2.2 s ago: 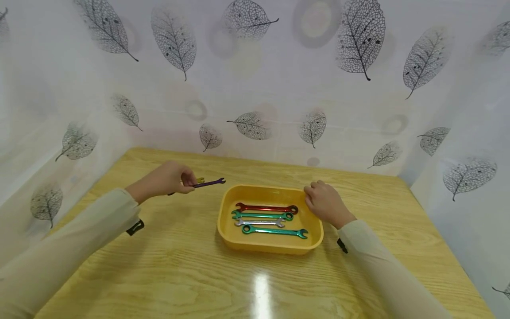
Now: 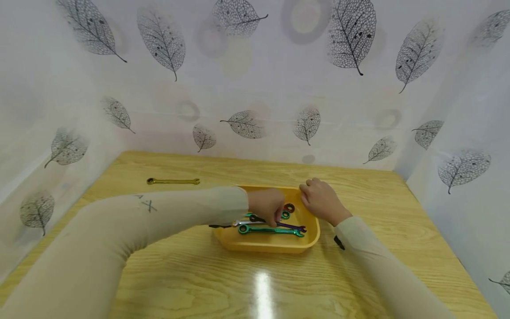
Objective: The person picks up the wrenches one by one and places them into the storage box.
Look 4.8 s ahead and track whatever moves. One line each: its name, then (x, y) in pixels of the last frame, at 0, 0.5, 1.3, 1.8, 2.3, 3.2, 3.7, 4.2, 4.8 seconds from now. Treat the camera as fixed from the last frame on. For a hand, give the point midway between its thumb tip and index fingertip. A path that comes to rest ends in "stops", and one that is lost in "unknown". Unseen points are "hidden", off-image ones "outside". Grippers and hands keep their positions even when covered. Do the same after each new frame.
purple wrench: (279, 224) (282, 231) (281, 237) (281, 238) (280, 238) stops
left hand: (275, 226) (277, 232) (277, 238) (277, 240) (277, 240) (274, 227) (261, 205) (223, 170) (173, 162)

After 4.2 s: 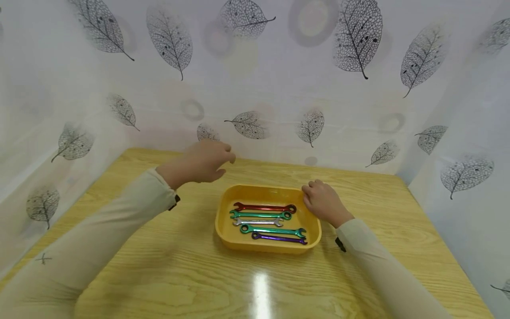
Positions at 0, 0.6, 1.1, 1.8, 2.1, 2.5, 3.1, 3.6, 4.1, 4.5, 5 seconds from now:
left hand: (228, 170) (178, 161) (170, 170) (173, 178) (171, 180) (170, 179) (170, 182) stops

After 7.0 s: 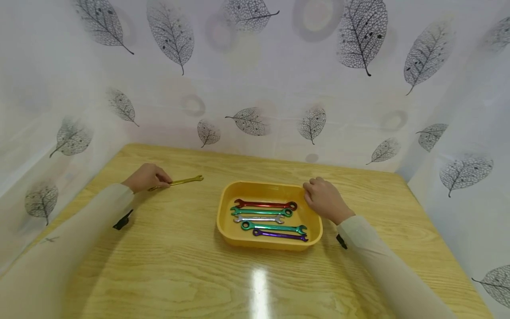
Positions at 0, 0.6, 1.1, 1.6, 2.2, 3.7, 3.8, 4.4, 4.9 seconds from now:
gold wrench: (176, 183) (177, 182) (178, 180) (183, 176) (191, 171) (244, 189) (249, 190) (261, 196) (272, 198)
left hand: (169, 185) (170, 185) (170, 183) (173, 179) (181, 175) (232, 192) (235, 193) (249, 197) (261, 200)

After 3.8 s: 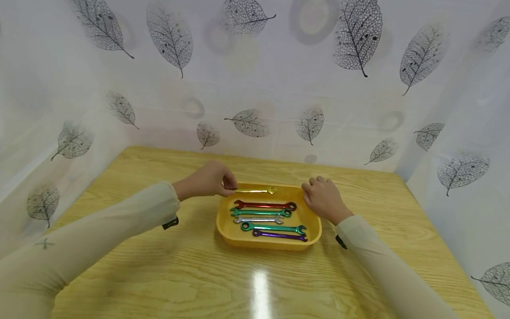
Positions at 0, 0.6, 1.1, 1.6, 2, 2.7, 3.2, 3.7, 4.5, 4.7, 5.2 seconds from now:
gold wrench: (248, 191) (260, 196) (271, 199) (277, 203) (278, 206) (278, 213) (277, 213) (273, 213) (282, 213) stops
left hand: (234, 193) (248, 198) (260, 200) (267, 204) (269, 207) (270, 211) (270, 214) (267, 214) (274, 214) stops

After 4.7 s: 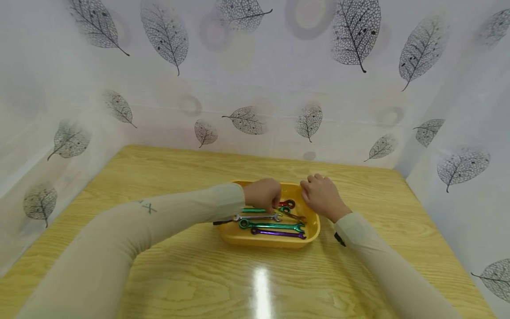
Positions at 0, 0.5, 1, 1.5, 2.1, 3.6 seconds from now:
left hand: (272, 211) (271, 212) (269, 213) (269, 216) (268, 217) (271, 200)

